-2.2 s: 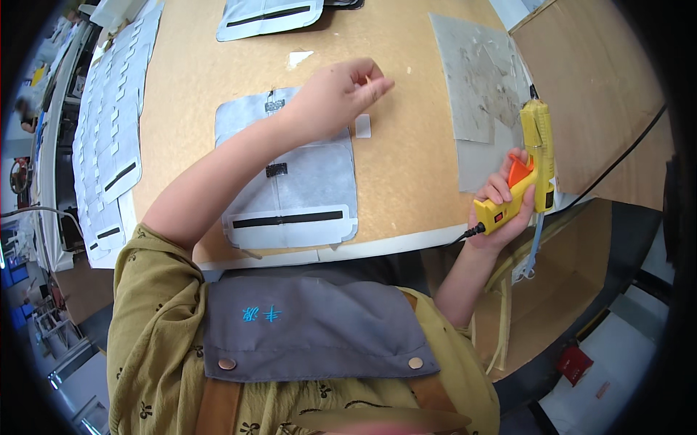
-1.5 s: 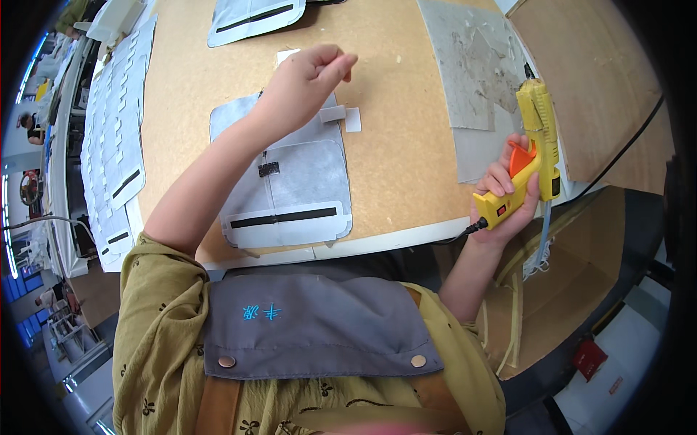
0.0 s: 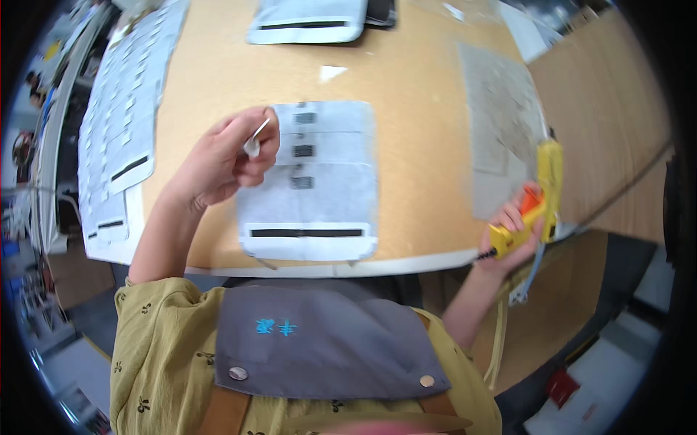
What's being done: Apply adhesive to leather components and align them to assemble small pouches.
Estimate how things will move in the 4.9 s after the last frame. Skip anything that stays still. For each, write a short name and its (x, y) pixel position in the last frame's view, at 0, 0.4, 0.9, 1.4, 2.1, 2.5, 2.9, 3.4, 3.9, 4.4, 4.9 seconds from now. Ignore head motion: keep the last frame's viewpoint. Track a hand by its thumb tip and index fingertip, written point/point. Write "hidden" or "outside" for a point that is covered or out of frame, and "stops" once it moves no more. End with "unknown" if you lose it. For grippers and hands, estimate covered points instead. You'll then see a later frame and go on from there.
yellow hot glue gun: (543, 201) (554, 194) (553, 205) (554, 198) (540, 233) (406, 228) (407, 233) (432, 228) (417, 229) (393, 224) (403, 225)
bunch of small white tabs: (254, 142) (179, 199) (173, 192) hidden hidden hidden hidden hidden hidden hidden hidden
left hand: (269, 114)/(263, 140) (181, 169)/(184, 185) (179, 189)/(185, 201) (226, 212)/(222, 195) (257, 218)/(262, 196) (270, 238)/(270, 212) (255, 205)/(249, 174) (257, 159)/(245, 157) (253, 158)/(244, 150) (260, 207)/(259, 186) (261, 207)/(259, 186)
right hand: (544, 221)/(537, 186) (551, 223)/(547, 188) (552, 232)/(549, 201) (550, 224)/(546, 192) (517, 303)/(509, 231) (393, 286)/(390, 249) (391, 290)/(393, 255) (418, 286)/(410, 253) (406, 287)/(403, 248) (378, 281)/(385, 247) (391, 282)/(395, 237)

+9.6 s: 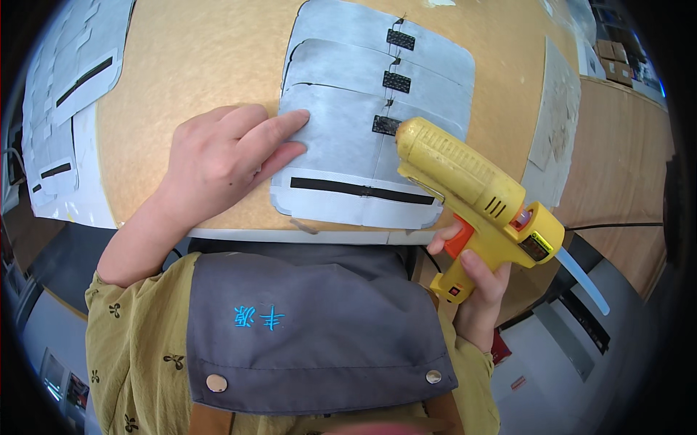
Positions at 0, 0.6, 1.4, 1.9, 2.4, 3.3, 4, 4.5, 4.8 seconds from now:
yellow hot glue gun: (479, 198) (484, 207) (487, 199) (488, 202) (490, 204) (557, 167) (559, 177) stops
bunch of small white tabs: hidden hidden hidden hidden hidden (304, 193) (266, 189) (233, 165) (274, 187)
small white rectangular tab: hidden hidden hidden hidden hidden (316, 136) (316, 136) (325, 123) (327, 189)
left hand: (290, 146)/(301, 116) (289, 143)/(303, 116) (288, 144)/(302, 114) (288, 145)/(303, 115) (283, 140)/(293, 114) (301, 140)/(345, 183) (304, 157)/(305, 190) (282, 160)/(265, 182) (331, 204)/(321, 189)
right hand: (461, 256)/(464, 205) (463, 262)/(465, 217) (469, 254)/(472, 209) (470, 257)/(472, 211) (482, 253)/(464, 212) (563, 190)/(550, 171) (387, 134)/(402, 109) (341, 128)/(353, 109) (343, 185)/(346, 164)

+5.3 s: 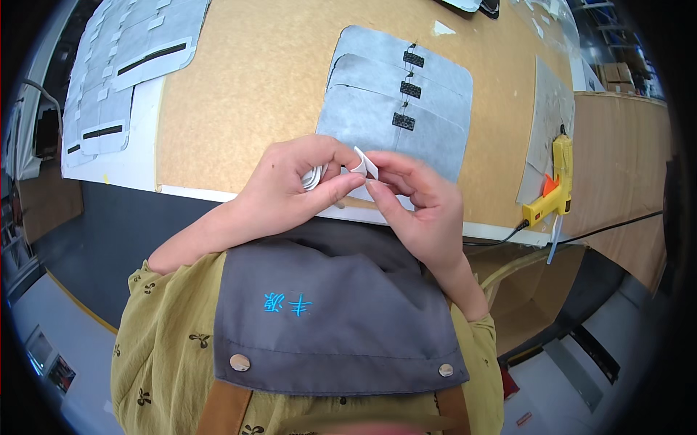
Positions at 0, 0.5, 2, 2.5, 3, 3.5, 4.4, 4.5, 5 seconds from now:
bunch of small white tabs: (313, 177) (306, 161) hidden hidden (291, 237) (331, 197) hidden hidden hidden
small white rectangular tab: (366, 164) (384, 185) (388, 219) (388, 237) (380, 250) (392, 214) (405, 117) stops
left hand: (358, 183)/(353, 174) (343, 163)/(323, 172) (243, 212)/(225, 197) (289, 224)/(313, 201) (328, 238)/(333, 224) (374, 208)/(366, 208) (359, 144)/(386, 126) (359, 144)/(392, 124) (359, 144)/(395, 124)
right hand: (373, 188)/(372, 156) (397, 191)/(394, 183) (401, 216)/(394, 210) (403, 229)/(401, 226) (395, 235)/(392, 236) (393, 216)/(403, 212) (414, 134)/(423, 139) (414, 134)/(423, 138) (414, 153)/(420, 137)

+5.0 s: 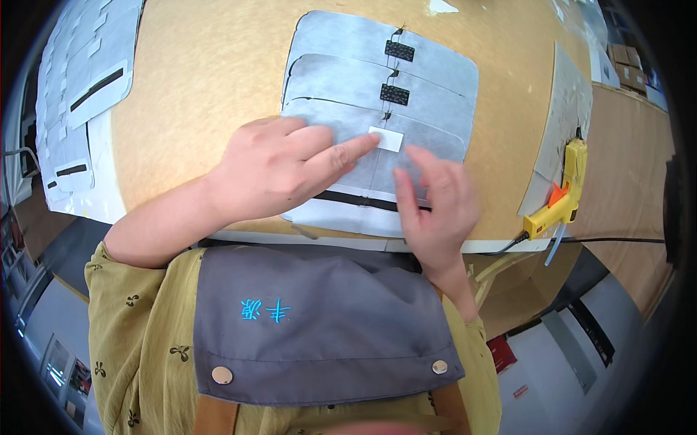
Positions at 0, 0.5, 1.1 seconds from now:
right hand: (400, 169)/(406, 154) (389, 181)/(389, 149) (388, 176)/(389, 143)

